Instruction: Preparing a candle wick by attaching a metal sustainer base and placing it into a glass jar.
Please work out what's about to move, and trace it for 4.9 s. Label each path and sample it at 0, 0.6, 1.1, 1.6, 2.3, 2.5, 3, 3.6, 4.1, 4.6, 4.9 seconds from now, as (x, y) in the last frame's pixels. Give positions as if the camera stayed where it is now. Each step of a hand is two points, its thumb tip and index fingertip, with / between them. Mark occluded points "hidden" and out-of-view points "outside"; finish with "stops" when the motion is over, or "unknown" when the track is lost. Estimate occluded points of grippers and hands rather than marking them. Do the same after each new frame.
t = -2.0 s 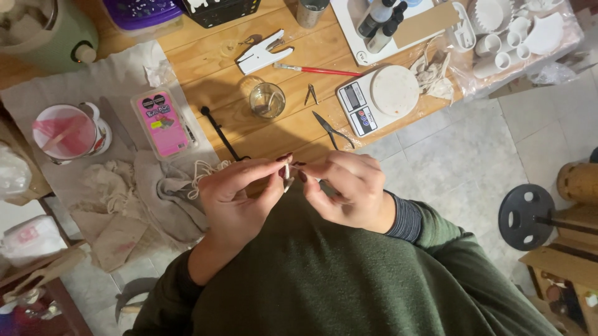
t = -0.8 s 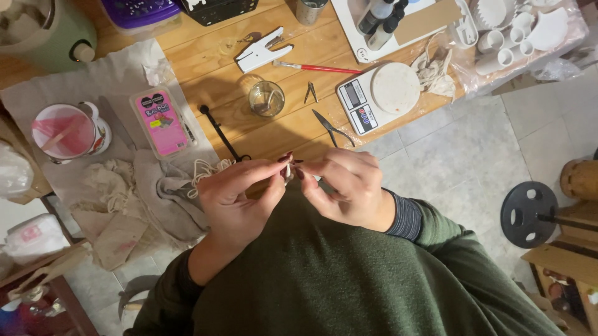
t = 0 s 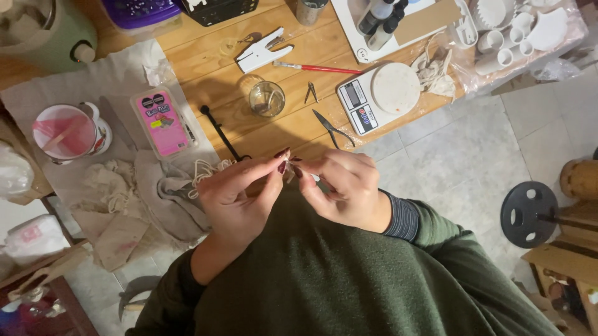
white candle wick: (285, 167) (285, 168) (286, 167) (285, 171) (288, 180) stops
left hand: (276, 167)/(276, 153) (278, 169)/(277, 155) (279, 171)/(281, 155) (279, 171)/(270, 168) (281, 174)/(275, 171) (281, 173)/(273, 171) (283, 177)/(277, 171) (280, 178)/(273, 171) (283, 179)/(277, 173) stops

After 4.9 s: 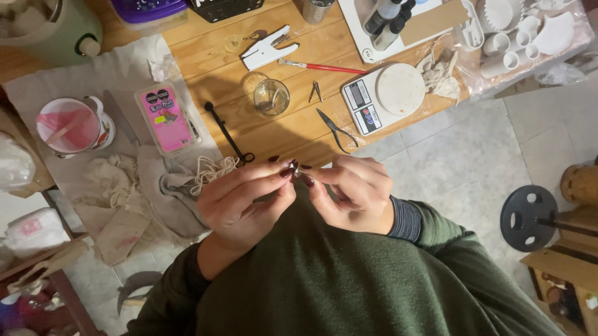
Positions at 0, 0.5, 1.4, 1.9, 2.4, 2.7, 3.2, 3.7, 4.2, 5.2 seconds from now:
white candle wick: (296, 175) (289, 166) (275, 201) (269, 208) (247, 180) (234, 169) (266, 148) (291, 149) (293, 159) (295, 190)
small metal wick sustainer: (292, 165) (276, 156) (277, 194) (270, 212) (266, 181) (264, 165) (261, 139) (290, 148) (293, 157) hidden
left hand: (290, 176)/(282, 170) (278, 170)/(269, 166) (266, 197)/(261, 194) (265, 204)/(257, 200) (218, 161)/(216, 154) (212, 161)/(209, 154) (249, 147)/(251, 135) (284, 156)/(282, 139) (282, 160)/(282, 153) (283, 186)/(281, 182)
right hand: (310, 176)/(310, 169) (321, 156)/(319, 154) (286, 190)/(277, 181) (274, 205)/(274, 197) (280, 164)/(278, 161) (248, 183)/(255, 173) (265, 159)/(274, 157) (291, 170)/(298, 149) (303, 160)/(304, 153) (299, 188)/(300, 180)

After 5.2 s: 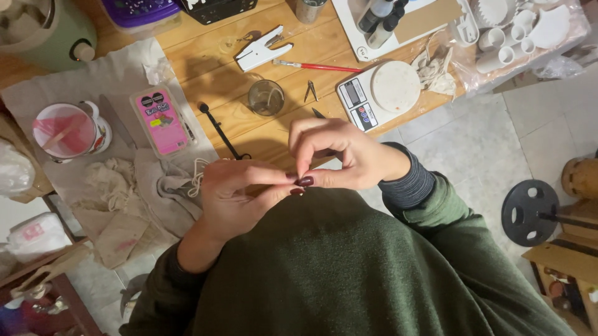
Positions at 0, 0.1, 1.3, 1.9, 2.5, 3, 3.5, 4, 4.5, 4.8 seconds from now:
white candle wick: (300, 188) (300, 189) (292, 143) (292, 137) (305, 132) (303, 129) (302, 123) (301, 121) (300, 121) (287, 130)
small metal wick sustainer: hidden hidden (282, 165) (288, 161) (299, 163) (299, 159) (298, 158) (299, 157) (299, 158) (276, 158)
left hand: (288, 183)/(286, 180) (287, 182)/(287, 177) (281, 170)/(278, 159) (284, 168)/(286, 163) (291, 169)/(296, 166) (289, 165)/(297, 159) (296, 170)/(299, 157) (295, 167)/(299, 158) (296, 166)/(300, 157) (275, 167)/(278, 163)
right hand: (305, 185)/(305, 178) (303, 184)/(305, 176) (309, 147)/(290, 141) (304, 130)/(294, 130) (308, 132)/(300, 137) (307, 134)/(296, 144) (306, 126)/(295, 135) (304, 121)/(294, 135) (305, 120)/(294, 136) (319, 113)/(305, 111)

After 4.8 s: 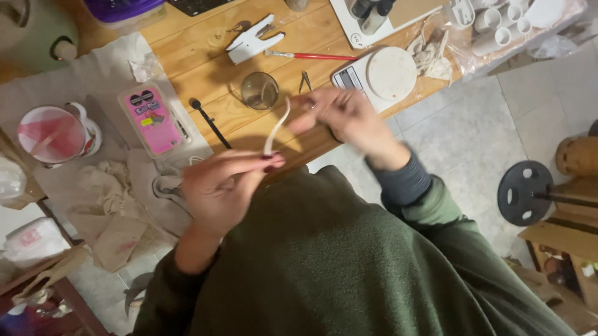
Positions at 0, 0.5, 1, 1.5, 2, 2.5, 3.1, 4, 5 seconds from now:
white candle wick: (278, 126) (268, 164) (285, 174) (294, 186) (291, 187) (291, 188) (289, 186) (266, 179) (302, 151)
small metal wick sustainer: (267, 156) (265, 175) (278, 195) (283, 211) (281, 209) (281, 209) (281, 205) (263, 187) hidden
needle-nose pliers: hidden (325, 121) (349, 125) (327, 197) (329, 195) (332, 195) (333, 194) (335, 114) (339, 118)
left hand: (266, 165)/(269, 161) (262, 176)/(258, 174) (278, 198)/(264, 193) (275, 226)/(270, 210) (273, 219)/(267, 211) (276, 217)/(266, 210) (273, 203)/(263, 207) (269, 195)/(258, 192) (300, 169)/(301, 166)
right hand: (311, 105)/(297, 103) (329, 128)/(332, 125) (352, 135)/(342, 131) (340, 200)/(325, 177) (338, 201)/(328, 181) (344, 198)/(337, 180) (357, 190)/(345, 174) (335, 127)/(341, 112) (310, 144)/(302, 143)

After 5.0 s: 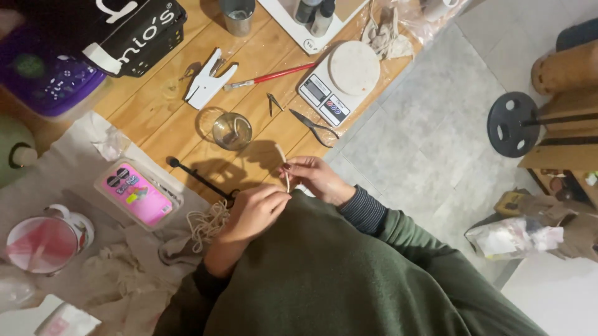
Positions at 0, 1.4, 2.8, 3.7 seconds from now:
white candle wick: (285, 168) (295, 116) (295, 116) hidden
clear glass jar: (232, 132) (232, 132) (211, 137) (197, 140)
clear glass jar: hidden outside (242, 108) (242, 108)
left hand: (286, 197)/(287, 194) (231, 193)/(234, 195) (235, 151)/(179, 129) (201, 212)/(161, 204)
right hand: (289, 165)/(281, 165) outside (309, 100)/(309, 97) (246, 94)/(237, 91)

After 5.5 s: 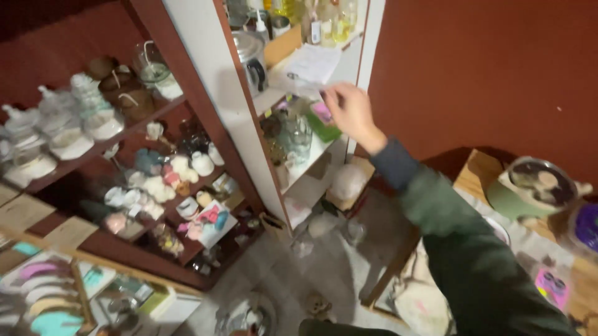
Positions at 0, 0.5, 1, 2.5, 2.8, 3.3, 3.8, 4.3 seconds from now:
small clear glue bottle with white nozzle: hidden (269, 28) (413, 175) outside outside outside outside outside
right hand: (326, 93)/(326, 93) (267, 35)/(276, 31) (403, 185)/(409, 162) outside outside outside outside outside

